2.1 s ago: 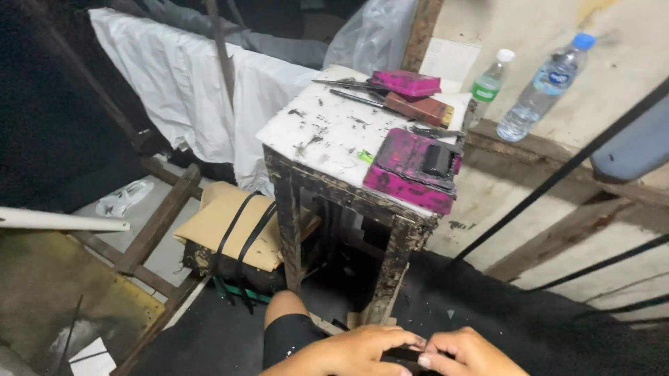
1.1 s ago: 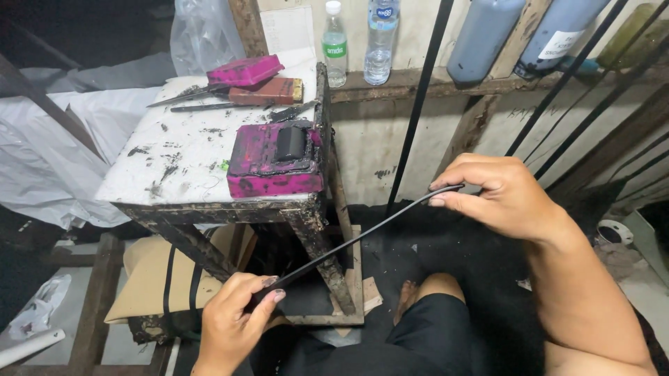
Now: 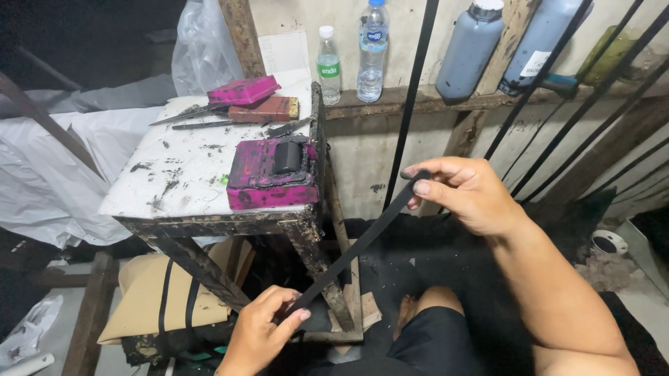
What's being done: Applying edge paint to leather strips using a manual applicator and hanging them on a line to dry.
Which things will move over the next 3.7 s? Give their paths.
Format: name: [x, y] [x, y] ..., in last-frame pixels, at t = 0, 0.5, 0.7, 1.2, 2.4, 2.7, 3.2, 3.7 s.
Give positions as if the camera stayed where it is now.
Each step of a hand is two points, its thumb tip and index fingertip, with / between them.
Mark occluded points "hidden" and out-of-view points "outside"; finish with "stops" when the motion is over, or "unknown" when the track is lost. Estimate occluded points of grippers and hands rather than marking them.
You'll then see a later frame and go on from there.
black leather strip: [353, 251] [281, 255] [226, 237] [56, 139] [126, 169] [126, 170] [134, 169] [142, 168]
left hand: [306, 312]/[300, 302] [159, 288]/[162, 272] [61, 284]/[66, 259] outside [239, 150]/[238, 140] [239, 152]/[239, 143] [256, 156]/[258, 145] [269, 153]/[268, 145]
right hand: [418, 189]/[407, 175] [434, 240]/[420, 229] [400, 205]/[380, 169] [278, 107]/[278, 97] [278, 146]/[272, 142] [279, 150]/[275, 145] [298, 146]/[293, 143] [322, 142]/[320, 139]

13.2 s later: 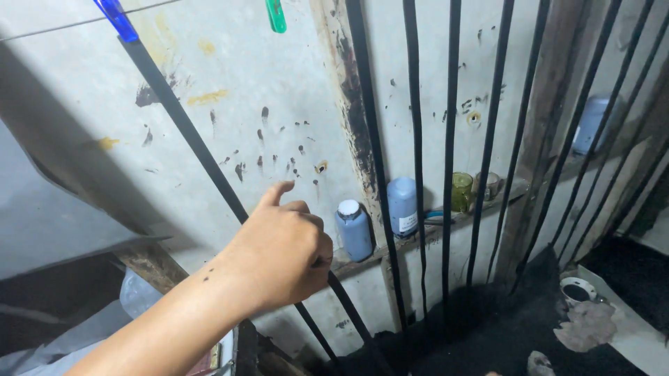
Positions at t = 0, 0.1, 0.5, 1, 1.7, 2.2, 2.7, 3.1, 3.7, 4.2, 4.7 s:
black leather strip: [348, 308] [359, 303] [347, 314] [349, 287] [338, 232] [329, 208] [330, 198] [326, 192] [328, 188] [335, 190] [337, 185]
green clothespin: [275, 15] [275, 15] [275, 15] [275, 15] outside outside outside outside outside outside outside
left hand: [319, 270]/[304, 279] [327, 265]/[314, 275] [330, 254]/[312, 252] [332, 216]/[320, 197] [289, 8]/outside outside outside outside outside outside outside

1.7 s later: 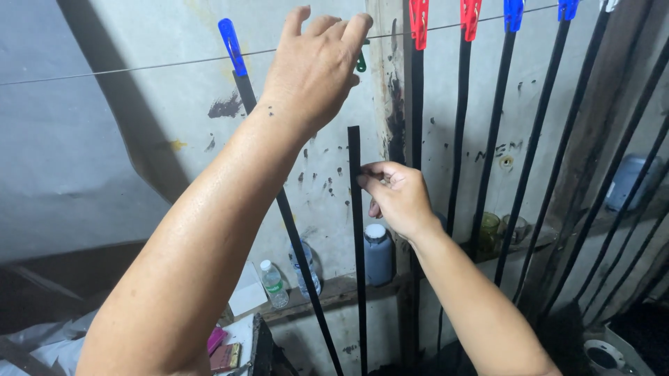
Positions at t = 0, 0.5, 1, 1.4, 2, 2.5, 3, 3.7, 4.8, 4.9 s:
black leather strip: [360, 256] [354, 234] [356, 225] [354, 219] [356, 216] [361, 218] [363, 213] [353, 206] [381, 273] [381, 273]
green clothespin: [361, 57] [346, 25] [339, 42] [340, 43] [340, 46] [343, 48] [343, 45] [358, 34] hidden hidden
left hand: [348, 73]/[360, 28] [346, 34]/[336, 18] [343, 14]/[321, 24] [343, 17]/[327, 28] [348, 22]/[334, 35] [353, 18]/[331, 28] [357, 7]/outside [285, 173]/[278, 103] outside outside
right hand: [358, 178]/[358, 169] [348, 141]/[349, 134] [348, 129]/[345, 124] [348, 121]/[347, 117] [347, 114]/[346, 112] [363, 171]/[364, 154] [363, 230]/[370, 204] [362, 260]/[371, 236] outside outside

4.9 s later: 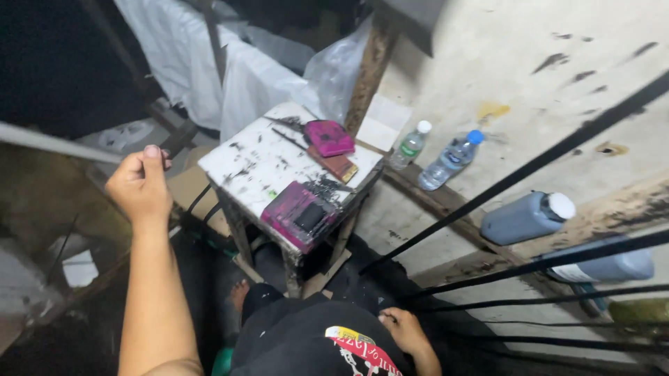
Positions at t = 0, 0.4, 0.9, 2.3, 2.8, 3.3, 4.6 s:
black leather strip: [199, 198] [199, 198] [199, 198] hidden hidden hidden [222, 228]
left hand: [150, 148]/[164, 155] [263, 308]/[260, 304] [239, 298]/[236, 299] unknown
right hand: [379, 317]/[379, 315] [318, 345]/[321, 339] [288, 314]/[297, 307] [321, 363]/[339, 359] unknown

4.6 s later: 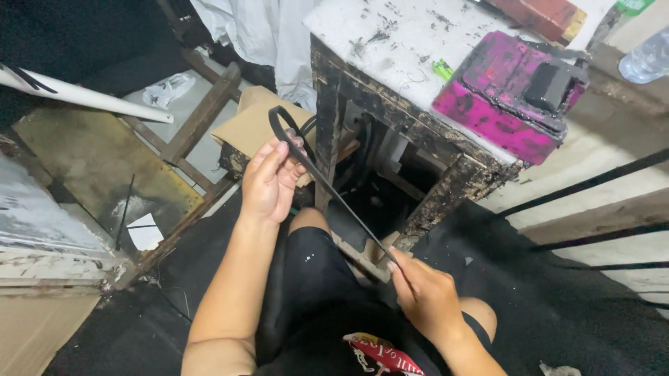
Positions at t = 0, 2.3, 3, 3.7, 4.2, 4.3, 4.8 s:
black leather strip: [319, 178] [422, 293] [415, 255] [312, 67] [410, 34] [400, 30] [400, 30]
left hand: [284, 146]/[293, 137] [303, 225]/[309, 219] [389, 254]/[403, 249] [238, 43]/[241, 28] [408, 18]/outside [445, 42]/[456, 18] [459, 39]/[465, 28]
right hand: [394, 270]/[390, 251] [495, 333]/[491, 333] [489, 301]/[484, 287] [543, 164]/[543, 150] [531, 63]/[528, 61] [530, 63]/[526, 59] [535, 72]/[532, 59]

